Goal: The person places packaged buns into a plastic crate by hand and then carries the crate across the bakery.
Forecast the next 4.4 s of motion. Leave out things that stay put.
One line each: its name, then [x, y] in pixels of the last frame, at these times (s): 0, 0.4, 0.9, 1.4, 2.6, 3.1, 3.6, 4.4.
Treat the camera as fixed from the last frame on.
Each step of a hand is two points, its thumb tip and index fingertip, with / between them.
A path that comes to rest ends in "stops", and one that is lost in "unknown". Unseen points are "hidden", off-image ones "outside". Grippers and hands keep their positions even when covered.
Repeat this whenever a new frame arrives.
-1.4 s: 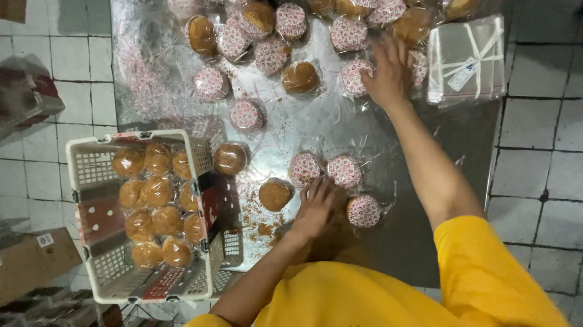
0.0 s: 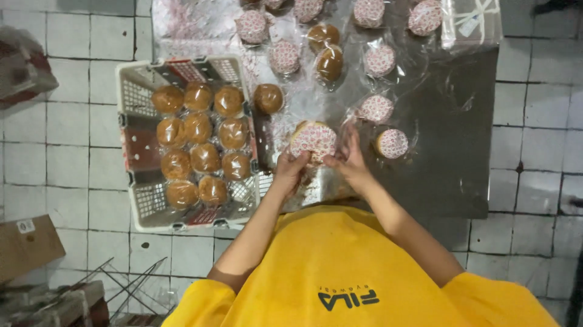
bagged bun in patterned paper cup: [312, 143] [296, 182] [320, 209] [325, 197] [292, 128] stops
golden bun in patterned paper cup: [311, 130] [311, 130] [311, 130] [308, 149] [325, 153] [325, 153] [325, 153] [334, 153]
left hand: [312, 152]/[305, 142] [295, 194]/[294, 152] [319, 218]/[311, 169] [331, 196]/[312, 168] [363, 143]/[343, 136] [334, 166]/[323, 169] [291, 151]/[292, 158] [288, 164]/[283, 169]
right hand: [321, 157]/[341, 126] [307, 188]/[307, 182] [332, 151]/[336, 149] [314, 156]/[318, 143] [406, 125]/[402, 119] [344, 144]/[351, 119] [318, 158]/[307, 141] [325, 139]/[331, 131]

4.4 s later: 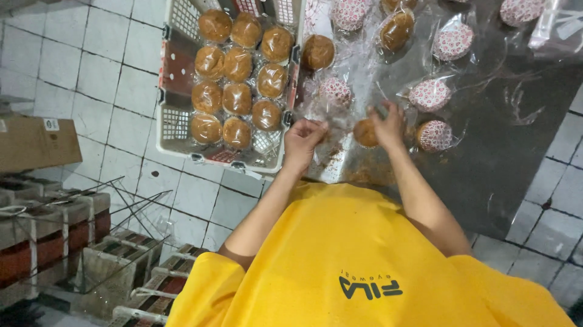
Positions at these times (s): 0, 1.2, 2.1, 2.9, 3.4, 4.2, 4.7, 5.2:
golden bun in patterned paper cup: [367, 133] [419, 151] [430, 157] [424, 152] [419, 146] [391, 150] [390, 175] [370, 133]
left hand: [325, 126]/[318, 130] [393, 133]/[390, 129] [421, 152]/[426, 145] [418, 147]/[424, 141] [410, 137]/[411, 129] [408, 160]/[409, 108] [400, 184]/[407, 112] [396, 153]/[371, 109]
right hand: [368, 113]/[377, 106] [471, 139]/[440, 123] [459, 142]/[434, 148] [441, 151]/[438, 165] [435, 152]/[433, 162] [442, 133]/[448, 127] [437, 103]/[438, 105] [396, 169]/[408, 140]

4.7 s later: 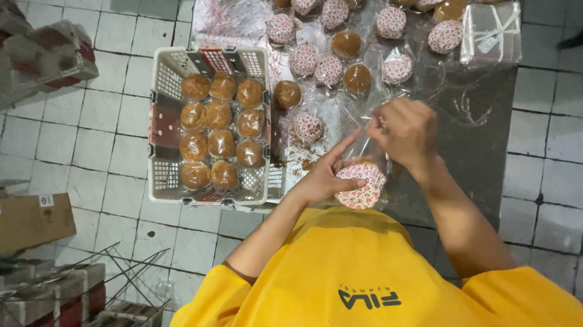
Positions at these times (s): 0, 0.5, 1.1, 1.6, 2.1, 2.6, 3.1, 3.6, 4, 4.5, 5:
bagged bun in patterned paper cup: [307, 128] [307, 128] [307, 128] [307, 128] [303, 123] [321, 136] [320, 161] [365, 190] [381, 174] [378, 164] [341, 163]
golden bun in patterned paper cup: [361, 183] [339, 151] [376, 184] [352, 176] [243, 175] stops
left hand: [365, 185]/[357, 124] [361, 163]/[333, 129] [362, 138]/[367, 139] [339, 173]/[336, 177] [260, 185]/[249, 161] [260, 179]/[262, 160] [314, 163]/[312, 132] [370, 194]/[368, 148] [398, 174]/[386, 131] [380, 144]/[361, 124] [328, 152]/[328, 155]
right hand: [382, 114]/[383, 116] [368, 179]/[374, 152] [396, 148]/[399, 144] [363, 180]/[362, 176] [286, 140]/[294, 118] [325, 141]/[326, 123] [330, 162]/[339, 154] [375, 148]/[377, 145] [467, 148]/[457, 141] [379, 168]/[384, 150] [357, 160]/[363, 161]

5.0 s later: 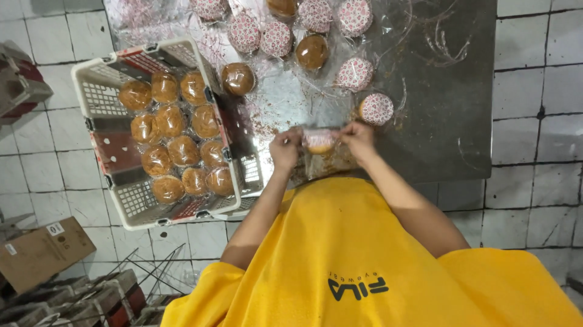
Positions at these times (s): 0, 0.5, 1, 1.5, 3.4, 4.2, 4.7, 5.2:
bagged bun in patterned paper cup: [320, 141] [293, 129] hidden hidden hidden hidden hidden [279, 117]
bagged bun in patterned paper cup: [354, 74] [356, 77] [332, 112] [345, 123] [306, 151] [329, 142] [317, 129] [318, 135]
bagged bun in patterned paper cup: [312, 52] [312, 52] [312, 52] [312, 52] [312, 52] [312, 52] [312, 52] [319, 62]
left hand: [301, 136]/[302, 139] [303, 133]/[290, 118] [328, 115]/[309, 96] [355, 148]/[338, 94] [309, 156]/[295, 115] [300, 111]/[298, 110] [300, 124]/[296, 126] [295, 140]/[288, 117]
right hand: [334, 136]/[340, 136] [335, 107]/[342, 89] [343, 94]/[334, 98] [370, 135]/[377, 116] [373, 134]/[367, 125] [340, 99]/[346, 99] [330, 128]/[335, 127] [305, 79]/[314, 58]

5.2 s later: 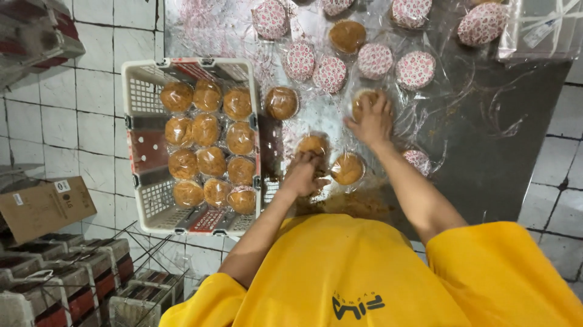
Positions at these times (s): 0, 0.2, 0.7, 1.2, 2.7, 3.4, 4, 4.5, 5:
bagged bun in patterned paper cup: [366, 104] [356, 127] [356, 129] [339, 147] stops
bagged bun in patterned paper cup: [374, 60] [374, 60] [366, 58] [347, 115] [435, 246] [437, 284] [441, 192] [469, 179] [417, 254]
bagged bun in patterned paper cup: [415, 70] [415, 70] [415, 70] [368, 99] [364, 88] stops
left hand: [323, 176]/[321, 151] [344, 152]/[329, 133] [354, 136]/[333, 104] [354, 126]/[338, 114] [439, 252]/[453, 220] [444, 295]/[484, 243] [444, 191]/[471, 148] [473, 197]/[483, 141] [411, 167]/[422, 181]
right hand: [347, 117]/[362, 99] [346, 134]/[362, 117] [356, 78]/[362, 54] [361, 96]/[363, 93] [474, 264]/[487, 254] [475, 245]/[475, 249] [525, 193]/[531, 191] [444, 188]/[487, 162] [419, 271]/[428, 220]

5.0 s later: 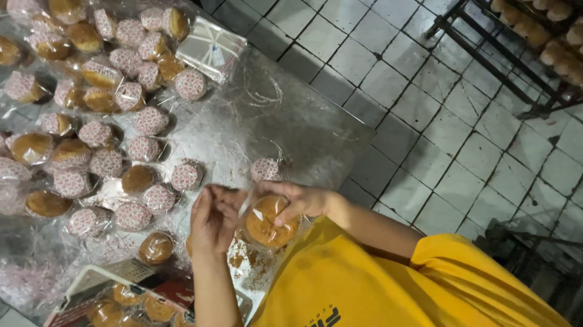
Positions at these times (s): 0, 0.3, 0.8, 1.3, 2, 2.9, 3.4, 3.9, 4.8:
bagged bun in patterned paper cup: [271, 221] [281, 225] [256, 222] [229, 207] [173, 211] [157, 213] [151, 217] [159, 231] [159, 231]
bagged bun in patterned paper cup: [186, 175] [186, 175] [186, 175] [186, 175] [181, 174] [193, 179] [200, 176] stops
bagged bun in patterned paper cup: [144, 148] [144, 148] [144, 148] [144, 148] [144, 148] [112, 156] [143, 144] [175, 197] [192, 191]
left hand: [200, 193]/[219, 188] [182, 206]/[187, 221] [205, 235]/[209, 213] [192, 216]/[193, 216] [192, 218]/[172, 212] [174, 189]/[156, 180] [151, 209]/[137, 215] [152, 199]/[142, 203] [191, 206]/[169, 198]
right hand: [274, 230]/[249, 199] [284, 236]/[257, 211] [271, 221]/[240, 195] [226, 176]/[232, 171] [196, 188]/[171, 176] [108, 171]/[87, 155] [134, 165]/[122, 149] [156, 171]/[152, 171] [180, 189]/[185, 176]

